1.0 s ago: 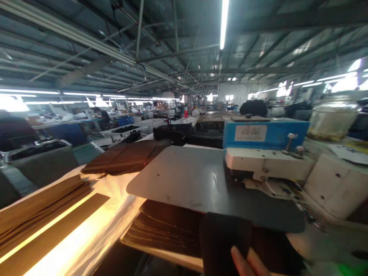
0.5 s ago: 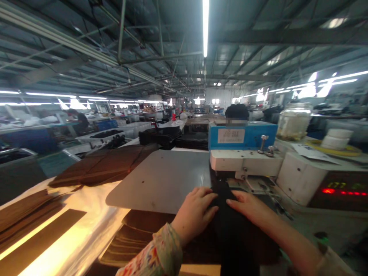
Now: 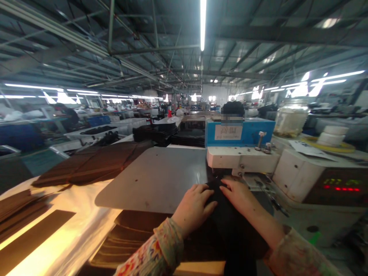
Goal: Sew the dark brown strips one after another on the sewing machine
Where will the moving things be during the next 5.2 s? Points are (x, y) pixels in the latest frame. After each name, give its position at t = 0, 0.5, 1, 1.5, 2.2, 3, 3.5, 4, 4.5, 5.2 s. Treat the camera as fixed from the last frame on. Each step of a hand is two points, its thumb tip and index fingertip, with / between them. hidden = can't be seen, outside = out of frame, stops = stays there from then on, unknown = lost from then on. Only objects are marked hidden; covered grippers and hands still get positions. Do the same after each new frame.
dark brown fabric strip: (231, 226) (232, 226) (234, 223) (231, 222) (231, 221) (229, 220) (228, 216) (224, 210) (221, 206) (220, 202)
left hand: (217, 204)/(217, 193) (217, 203)/(217, 193) (216, 198)/(215, 189) (214, 193)/(215, 187) stops

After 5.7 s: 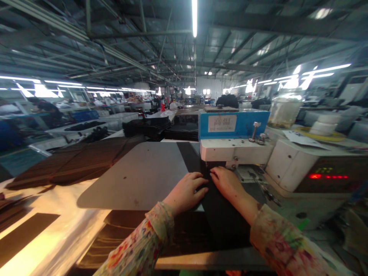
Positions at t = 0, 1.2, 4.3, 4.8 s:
dark brown fabric strip: (212, 192) (192, 156) hidden hidden
left hand: (208, 190)/(210, 183) (196, 177)/(205, 176) unknown

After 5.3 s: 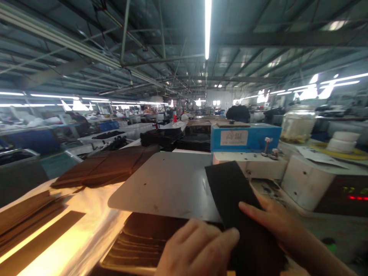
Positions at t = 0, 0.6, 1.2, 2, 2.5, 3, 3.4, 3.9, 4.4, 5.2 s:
dark brown fabric strip: (241, 215) (239, 227) (240, 229) (241, 230) (239, 229) (238, 228) (237, 225) (236, 223) (233, 219) (230, 212)
left hand: (221, 236)/(234, 217) (224, 207)/(226, 197) (224, 204)/(226, 195) (221, 197)/(224, 190) stops
right hand: (239, 205)/(228, 195) (229, 193)/(228, 187) (232, 190)/(224, 186) (227, 187)/(222, 182) stops

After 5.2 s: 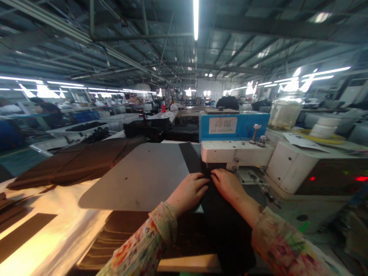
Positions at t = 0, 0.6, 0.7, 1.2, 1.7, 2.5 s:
dark brown fabric strip: (217, 202) (214, 197) (215, 196) (212, 190) (208, 178) (189, 154)

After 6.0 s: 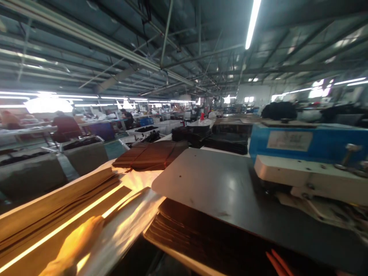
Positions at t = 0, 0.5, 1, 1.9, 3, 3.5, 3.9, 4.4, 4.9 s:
dark brown fabric strip: hidden hidden (334, 241) (301, 255) (300, 252) (298, 249) (297, 248) (296, 245) (294, 241)

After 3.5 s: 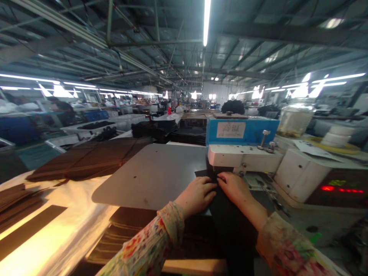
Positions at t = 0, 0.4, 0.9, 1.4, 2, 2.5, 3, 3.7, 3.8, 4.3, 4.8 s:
dark brown fabric strip: (231, 221) (230, 220) (229, 217) (228, 215) (225, 210) (222, 206) (221, 202) (220, 197) (219, 195) (214, 180) (200, 162)
left hand: (216, 193)/(219, 185) (217, 194)/(220, 186) (217, 194)/(220, 186) (216, 194)/(220, 187) (217, 194)/(221, 189) (217, 194)/(220, 188) (217, 194)/(220, 188) (217, 194)/(220, 188) (217, 194)/(220, 188) (218, 196)/(220, 188) (210, 189)/(217, 182)

